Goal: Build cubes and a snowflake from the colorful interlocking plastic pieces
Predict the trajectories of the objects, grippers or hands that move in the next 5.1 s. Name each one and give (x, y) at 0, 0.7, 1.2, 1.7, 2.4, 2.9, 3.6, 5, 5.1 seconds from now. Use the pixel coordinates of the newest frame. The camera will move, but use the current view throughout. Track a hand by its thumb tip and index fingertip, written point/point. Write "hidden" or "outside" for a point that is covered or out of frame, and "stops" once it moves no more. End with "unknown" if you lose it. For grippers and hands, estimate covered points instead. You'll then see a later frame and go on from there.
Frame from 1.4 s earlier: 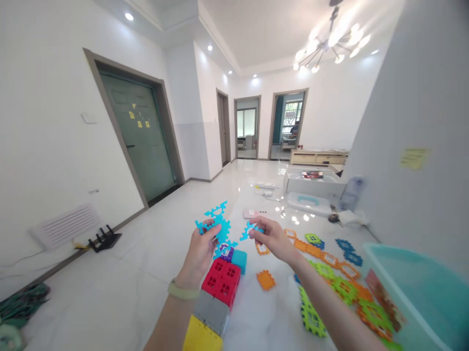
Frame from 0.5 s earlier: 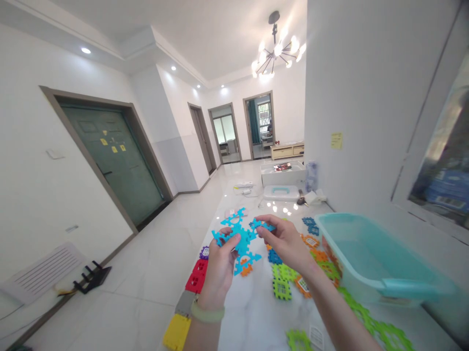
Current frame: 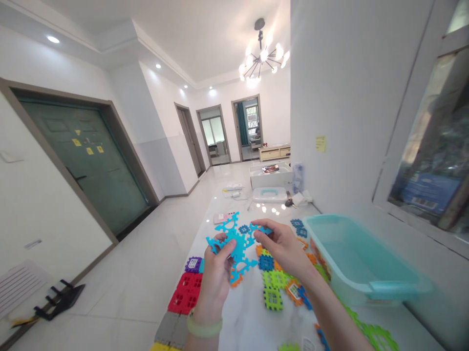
cyan snowflake assembly: (234, 245) (231, 245) (234, 245) (235, 245) (233, 243) (232, 243) (229, 242) (223, 259) (229, 263)
cyan triangular piece: (259, 231) (250, 239) (249, 236) (249, 234) (247, 233) (247, 234) (246, 235) (235, 259) (239, 260)
left hand: (235, 239)/(226, 236) (232, 239)/(223, 237) (235, 238)/(226, 237) (236, 239)/(228, 240) (223, 240)/(222, 236) (226, 238)/(221, 236) (223, 237)/(219, 234) (202, 280)/(204, 275) (207, 282)/(206, 279)
right hand: (254, 232)/(250, 227) (249, 240)/(247, 228) (250, 235)/(245, 223) (250, 234)/(246, 226) (247, 236)/(244, 225) (243, 238)/(242, 225) (238, 237)/(242, 221) (229, 257)/(233, 248) (235, 260)/(238, 251)

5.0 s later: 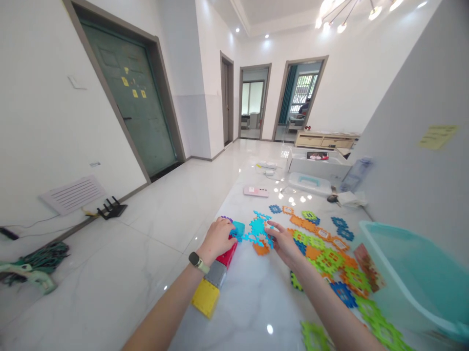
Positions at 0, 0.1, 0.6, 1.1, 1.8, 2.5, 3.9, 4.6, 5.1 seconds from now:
cyan snowflake assembly: (256, 229) (262, 234) (290, 281) (312, 300) (301, 295) (283, 267) (235, 227) stops
cyan triangular piece: (269, 233) (274, 236) (311, 284) (336, 304) (326, 300) (302, 271) hidden hidden hidden
left hand: (235, 239)/(236, 236) (238, 243)/(238, 240) (268, 253)/(267, 260) (299, 285)/(292, 287) (298, 287)/(287, 272) (278, 261)/(271, 251) (230, 215)/(229, 212) (299, 304)/(313, 301) (308, 341)/(308, 325)
right hand: (264, 229)/(266, 222) (271, 235)/(272, 227) (304, 281)/(302, 263) (330, 305)/(326, 284) (318, 301)/(318, 286) (294, 273)/(294, 263) (249, 235)/(250, 231) (345, 284)/(342, 284) (378, 297)/(372, 293)

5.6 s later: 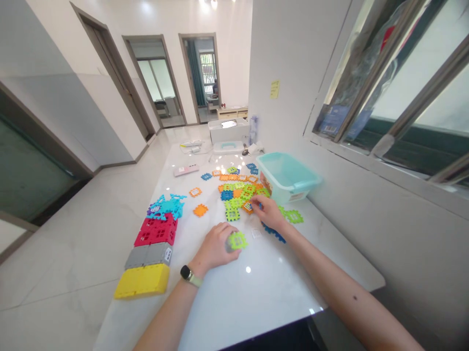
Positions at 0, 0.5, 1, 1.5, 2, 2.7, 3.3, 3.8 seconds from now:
lime green square piece: (237, 241) (233, 231) (227, 239) (227, 239) (226, 236) (226, 239) stops
lime green square piece: (232, 214) (235, 214) (241, 219) (239, 223) (239, 233) (237, 234) stops
left hand: (238, 252)/(240, 236) (235, 241)/(235, 222) (230, 249)/(231, 235) (234, 246)/(232, 230) (230, 243)/(232, 227) (232, 246)/(236, 234) stops
right hand: (253, 206)/(249, 205) (238, 217)/(239, 217) (244, 212)/(245, 219) (246, 220)/(244, 222) (244, 241)/(236, 231) (239, 242)/(234, 239) stops

